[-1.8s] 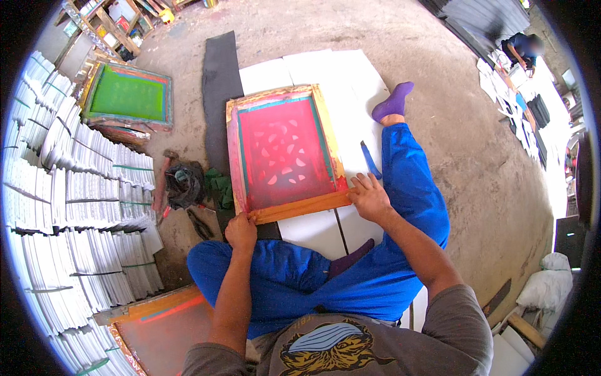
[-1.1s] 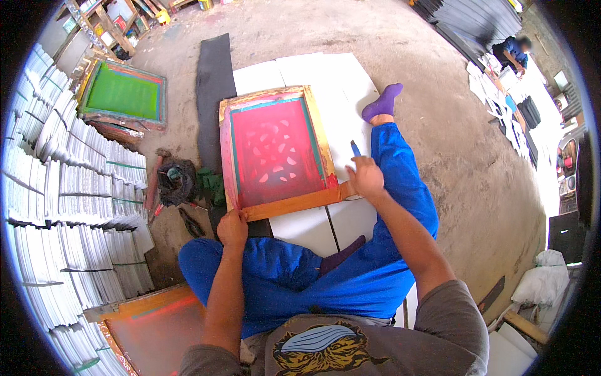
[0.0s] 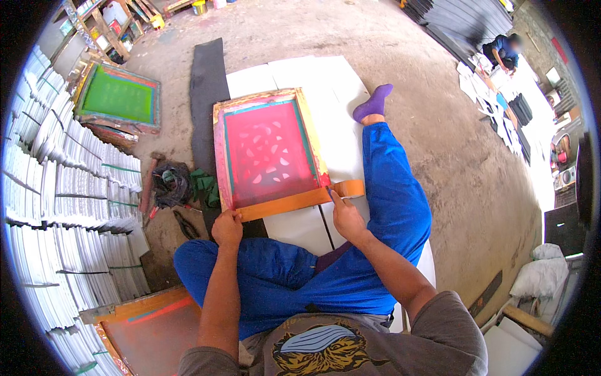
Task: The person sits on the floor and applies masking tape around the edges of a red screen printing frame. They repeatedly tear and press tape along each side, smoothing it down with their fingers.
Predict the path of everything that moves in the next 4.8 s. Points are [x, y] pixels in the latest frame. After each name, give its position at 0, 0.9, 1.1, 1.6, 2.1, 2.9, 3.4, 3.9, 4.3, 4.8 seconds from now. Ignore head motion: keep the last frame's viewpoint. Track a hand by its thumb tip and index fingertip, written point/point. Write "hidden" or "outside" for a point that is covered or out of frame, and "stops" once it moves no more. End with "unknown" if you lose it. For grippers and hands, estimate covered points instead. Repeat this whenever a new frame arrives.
roll of orange-brown tape: [350, 188] [350, 188] [350, 188] [346, 189] [350, 172] [342, 130] stops
blue utility knife: [332, 196] [334, 203] [336, 208] [348, 176] [360, 163] [359, 154] [354, 159] stops
strip of orange-brown tape: [284, 204] [283, 203] [285, 202] [285, 202] [281, 204] [279, 208] [270, 205] [273, 194] [273, 187] [271, 186]
left hand: [239, 216]/[234, 217] [240, 215]/[234, 215] [240, 215]/[234, 215] [238, 213]/[232, 213] [236, 214]/[229, 214] [235, 216]/[228, 218] [234, 210]/[230, 211] [227, 204]/[223, 204] [217, 196]/[214, 196] [222, 196]/[219, 196]
right hand: [336, 208]/[335, 192] [336, 216]/[335, 198] [339, 222]/[336, 205] [346, 183]/[350, 174] [357, 175]/[361, 169] [352, 161]/[363, 155] [309, 196]/[310, 187] [316, 186]/[316, 183] [328, 181]/[327, 179] [326, 175]/[326, 172]

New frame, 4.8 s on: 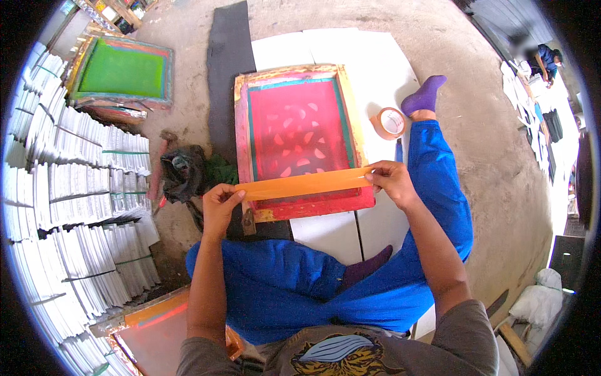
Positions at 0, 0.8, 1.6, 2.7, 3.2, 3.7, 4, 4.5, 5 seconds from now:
strip of orange-brown tape: [303, 184] [304, 187] [306, 194] [306, 201] [308, 203] [310, 212] [308, 207] stops
left hand: [243, 191]/[239, 191] [244, 193]/[235, 185] [251, 203]/[250, 198] [254, 207]/[254, 205] [256, 212]/[256, 209] [251, 220]/[255, 219] [251, 217]/[254, 215] [253, 220]/[258, 214] [254, 218]/[253, 218]
right hand: [368, 176]/[367, 172] [366, 184]/[361, 179] [363, 190]/[357, 186] [363, 196]/[356, 194] [365, 201]/[361, 199] [372, 207]/[365, 207] [368, 203]/[362, 201] stops

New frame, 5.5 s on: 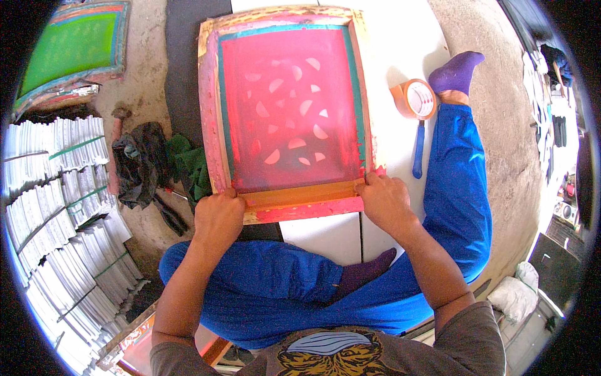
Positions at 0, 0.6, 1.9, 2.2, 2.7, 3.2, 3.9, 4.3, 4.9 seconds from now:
left hand: [234, 209]/[232, 209] [235, 210]/[234, 209] [240, 206]/[237, 207] [240, 204]/[237, 205] [240, 203]/[237, 203] [242, 201]/[240, 194] [248, 199]/[243, 195] [276, 223]/[268, 194] [268, 221]/[260, 193]
right hand: [369, 194]/[365, 189] [368, 194]/[365, 190] [365, 190]/[368, 190] [365, 190]/[368, 190] [369, 185]/[373, 183] [362, 188]/[353, 180] [365, 192]/[361, 180] [354, 211]/[351, 184] [353, 215]/[359, 182]

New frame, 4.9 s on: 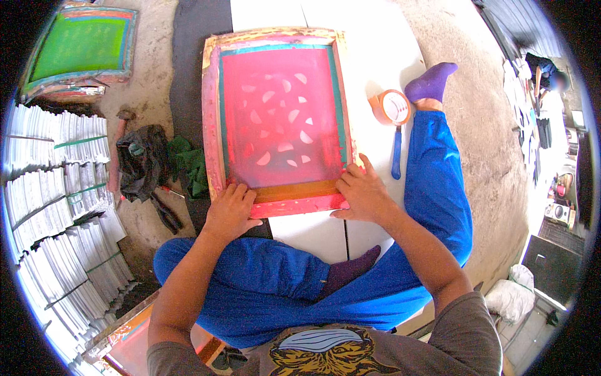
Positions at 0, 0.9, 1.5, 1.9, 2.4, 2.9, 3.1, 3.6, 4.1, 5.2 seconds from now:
strip of orange-brown tape: [293, 191] [288, 191] [289, 193] [290, 191] [292, 190] [283, 191] [294, 191] [290, 190] [284, 188] [280, 190]
left hand: [258, 221]/[251, 194] [263, 219]/[254, 195] [219, 172]/[209, 169] [227, 172]/[212, 170] [228, 176]/[211, 168] [226, 175]/[209, 166] [244, 176]/[232, 160] [318, 176]/[315, 177] [320, 181]/[317, 182] [346, 205]/[338, 188]
right hand: [338, 216]/[343, 185] [329, 215]/[328, 186] [268, 227]/[275, 204] [239, 225]/[241, 201] [252, 227]/[254, 200] [330, 216]/[338, 190] [346, 171]/[348, 164] stops

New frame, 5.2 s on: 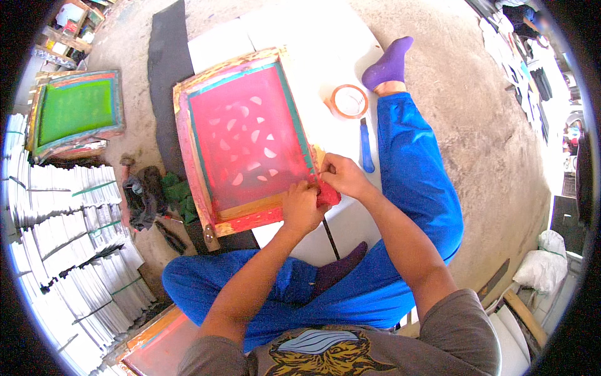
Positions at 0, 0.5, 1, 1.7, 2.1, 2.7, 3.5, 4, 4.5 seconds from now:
strip of orange-brown tape: [263, 204] [261, 204] [266, 199] [278, 199] [265, 204] [277, 204] [264, 207] [267, 207] [269, 205]
left hand: [329, 207]/[319, 193] [329, 207]/[319, 193] [268, 229]/[250, 206] [211, 203]/[205, 197] stops
right hand: [322, 176]/[326, 171] [321, 175]/[326, 169] [293, 198]/[306, 197] [243, 214]/[255, 211] [229, 224]/[239, 219] [232, 221]/[242, 220] [270, 206]/[278, 209] [301, 199]/[310, 201] [258, 213]/[266, 210]

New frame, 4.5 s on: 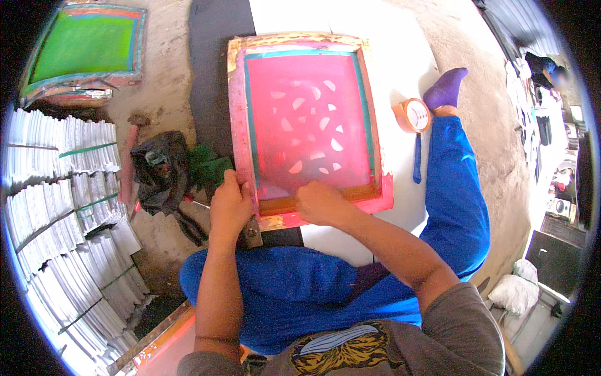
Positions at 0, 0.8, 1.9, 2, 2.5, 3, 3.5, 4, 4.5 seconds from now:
roll of orange-brown tape: [413, 115] [413, 115] [413, 115] [413, 115] [413, 115] [413, 115] [413, 115] [404, 110] [431, 138]
strip of orange-brown tape: [315, 199] [312, 203] [315, 202] [314, 203] [316, 204] [309, 208] [317, 207] [348, 215] [348, 215]
left hand: [246, 184]/[237, 182] [247, 182]/[236, 177] [245, 180]/[237, 175] [245, 180]/[237, 176] [248, 182]/[238, 177] [250, 181]/[240, 175] [247, 177]/[237, 174] [246, 181]/[233, 177] [359, 174]/[348, 146]
right hand: [301, 206]/[307, 204] [357, 188]/[363, 189] [362, 184]/[364, 178] [362, 185]/[364, 179] [300, 201]/[305, 196] [289, 203]/[299, 202] [358, 184]/[360, 182] [394, 125]/[400, 119] [418, 154]/[423, 151]

